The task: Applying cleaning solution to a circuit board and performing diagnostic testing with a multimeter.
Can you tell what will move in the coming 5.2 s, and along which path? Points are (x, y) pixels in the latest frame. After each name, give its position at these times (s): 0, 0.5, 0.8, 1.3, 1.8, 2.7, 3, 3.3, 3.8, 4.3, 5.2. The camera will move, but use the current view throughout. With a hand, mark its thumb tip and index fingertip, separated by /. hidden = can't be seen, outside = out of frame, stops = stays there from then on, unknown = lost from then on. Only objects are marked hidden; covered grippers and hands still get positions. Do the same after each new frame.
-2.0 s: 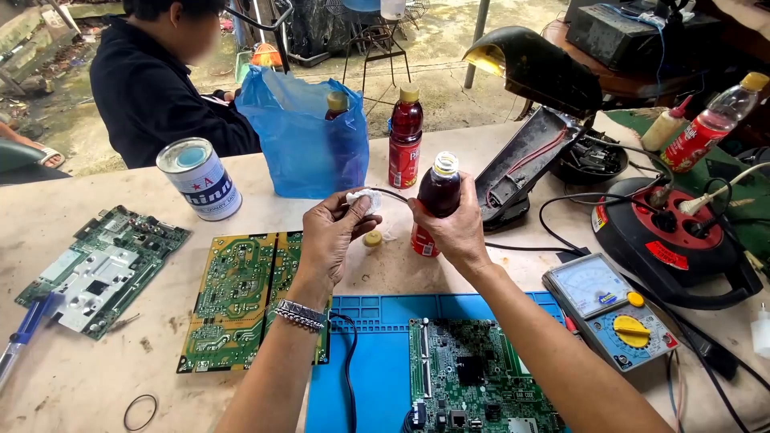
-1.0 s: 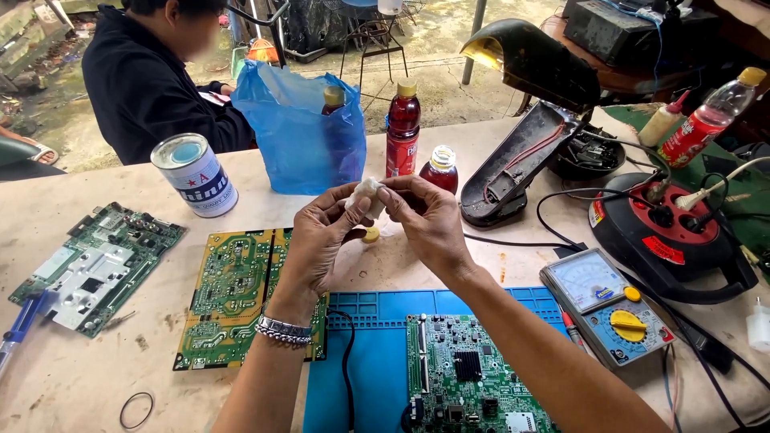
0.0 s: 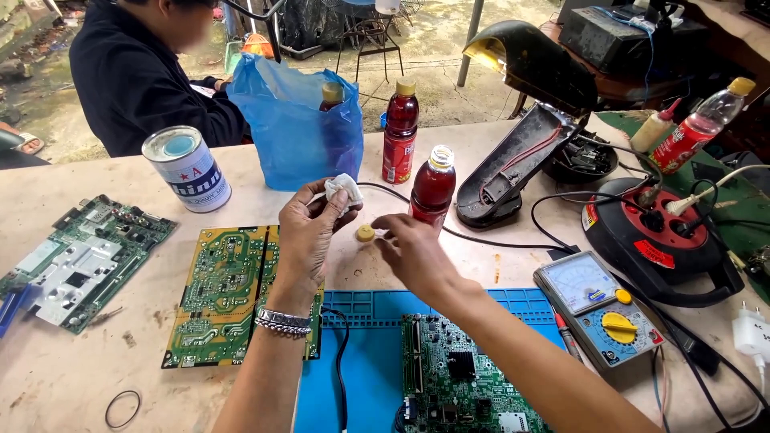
red drink bottle: (432, 195) (432, 195) (432, 195) (432, 195) (419, 210) (376, 163) stops
yellow bottle cap: (365, 233) (381, 200) (441, 149) (438, 156) (440, 156) (380, 118) (381, 109) stops
white tissue wad: (344, 191) (324, 188) (354, 198) (388, 214) (392, 220) (317, 186) (342, 191) (422, 238) (491, 285) (486, 286) (481, 289)
left hand: (346, 190)/(340, 182) (326, 183)/(325, 180) (359, 191)/(356, 190) (393, 206)/(391, 201) (400, 212)/(397, 207) (313, 181)/(314, 175) (337, 190)/(339, 180) (422, 235)/(425, 226) (482, 300)/(479, 268) (476, 287)/(464, 275) (477, 287)/(470, 274)
right hand: (379, 245)/(371, 226) (373, 215)/(365, 195) (443, 151)/(433, 136) (439, 144)/(433, 136) (426, 165)/(439, 150) (355, 168)/(384, 140) (353, 156)/(389, 133) (446, 231)/(440, 211) (501, 284)/(496, 266) (491, 280)/(486, 267) (474, 281)/(473, 273)

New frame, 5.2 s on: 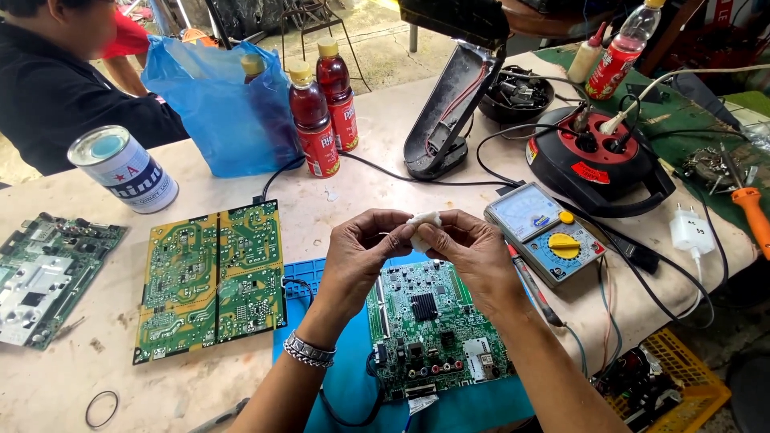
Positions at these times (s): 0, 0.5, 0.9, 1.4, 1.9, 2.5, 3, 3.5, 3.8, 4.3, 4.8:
white tissue wad: (423, 230) (558, 287) (545, 319) (536, 317) (541, 301) (380, 284) (357, 289) (346, 294) (339, 294) (348, 294) (347, 295)
green main circuit board with black heatsink: (436, 325) (436, 325) (436, 325) (436, 325) (429, 320) (309, 308) (310, 307) (316, 307) (319, 306) (331, 306) (332, 306)
left hand: (417, 227)/(412, 218) (515, 365)/(494, 290) (489, 326)/(449, 272) (489, 346)/(459, 279) (460, 327)/(425, 268) (290, 314)/(262, 291) (290, 315)/(284, 286) (301, 316)/(298, 279) (310, 321)/(283, 284) (330, 319)/(326, 264) (336, 323)/(323, 263)
right hand: (416, 224)/(416, 217) (554, 283)/(545, 274) (543, 316)/(525, 302) (537, 309)/(513, 292) (544, 284)/(520, 280) (366, 296)/(364, 274) (346, 301)/(351, 284) (344, 313)/(344, 289) (344, 323)/(344, 289) (355, 312)/(352, 280) (353, 312)/(351, 289)

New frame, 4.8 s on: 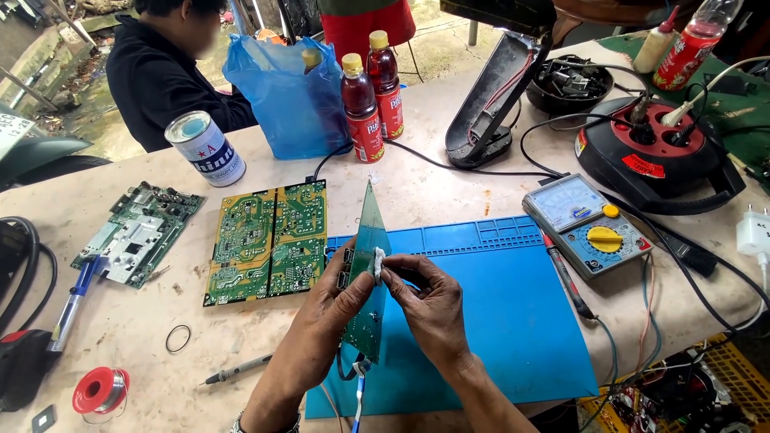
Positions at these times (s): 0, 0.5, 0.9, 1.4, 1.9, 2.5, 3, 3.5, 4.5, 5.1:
green main circuit board with black heatsink: (366, 274) (424, 288) (457, 317) (451, 297) (454, 314) (463, 318) (462, 317) stops
left hand: (364, 276)/(359, 232) (460, 342)/(427, 246) (513, 374)/(461, 272) (408, 272)/(403, 258) (409, 263)/(395, 232) (451, 299)/(437, 251) (451, 300)/(438, 255) (445, 303)/(435, 260) (446, 325)/(446, 288) (446, 313)/(437, 286)
right hand: (383, 279)/(383, 259) (453, 262)/(430, 261) (493, 277)/(485, 283) (461, 252)/(471, 251) (477, 274)/(474, 280) (478, 269)/(485, 281) (493, 259)/(475, 272) (520, 274)/(513, 268) (475, 350)/(484, 284) (504, 374)/(512, 293)

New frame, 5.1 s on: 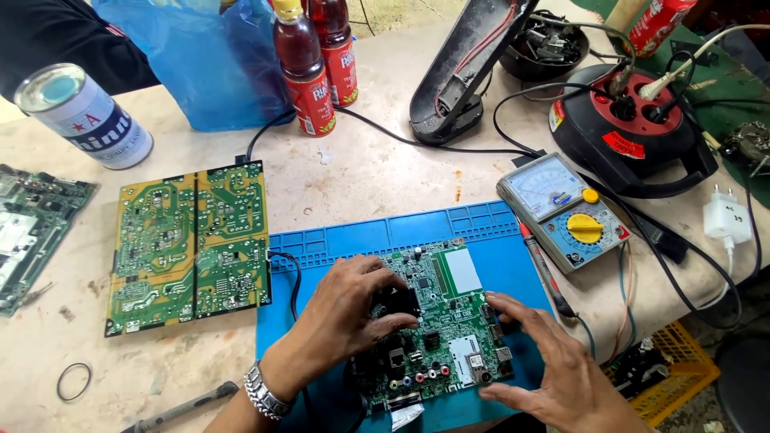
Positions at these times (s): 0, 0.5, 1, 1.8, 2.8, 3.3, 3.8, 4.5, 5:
left hand: (418, 325)/(406, 292) (420, 314)/(403, 238) (416, 311)/(396, 236) (412, 300)/(394, 245) (409, 309)/(394, 262) stops
right hand: (482, 385)/(488, 293) (493, 349)/(490, 303) (428, 206)/(425, 190) (420, 176)/(419, 170) stops

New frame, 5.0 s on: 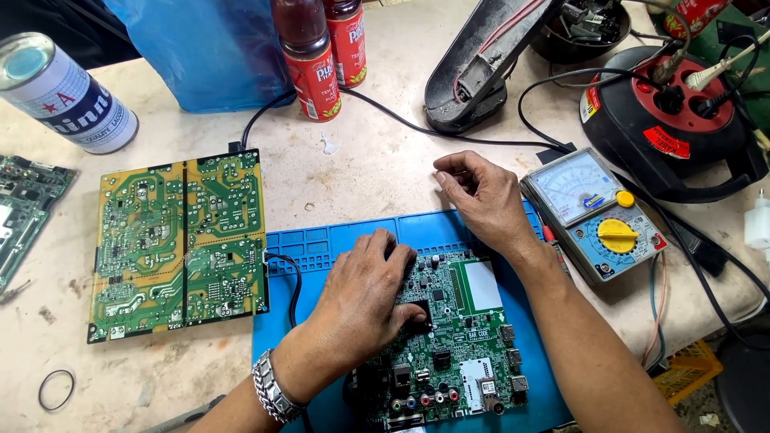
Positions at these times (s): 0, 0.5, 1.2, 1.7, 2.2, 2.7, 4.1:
left hand: (425, 315)/(406, 268) (465, 428)/(454, 330) (458, 408)/(457, 338) (464, 346)/(431, 314) (424, 350)/(431, 326) (427, 326)/(422, 325) (436, 398)/(425, 323)
right hand: (437, 176)/(436, 166) (437, 175)/(435, 166) (436, 175)/(432, 167) (436, 176)/(433, 167) (437, 175)/(433, 167) (437, 176)/(433, 168) outside/(550, 409)

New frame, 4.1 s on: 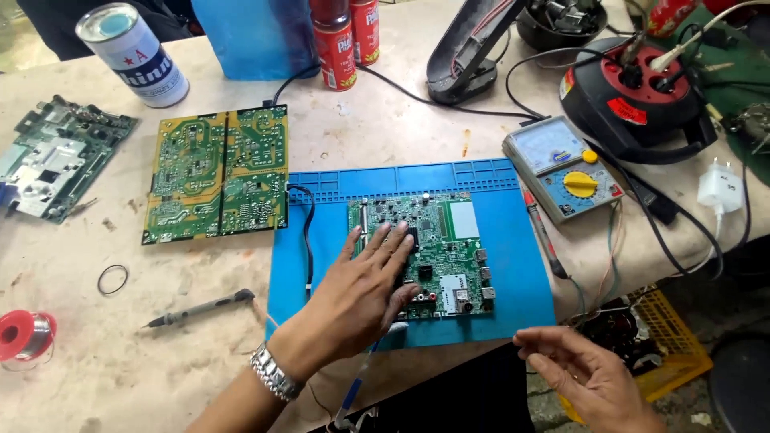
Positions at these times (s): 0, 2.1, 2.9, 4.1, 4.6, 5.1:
red multimeter probe: (543, 235) hidden (534, 416) hidden hidden (617, 350)
gray-black multimeter probe: (199, 310) (199, 310) (199, 310) hidden (560, 392) (564, 347)
left hand: (418, 289)/(413, 236) outside (494, 425)/(493, 414) unknown
right hand: (539, 355)/(521, 332) (534, 368)/(516, 369) (523, 424)/(519, 418) unknown

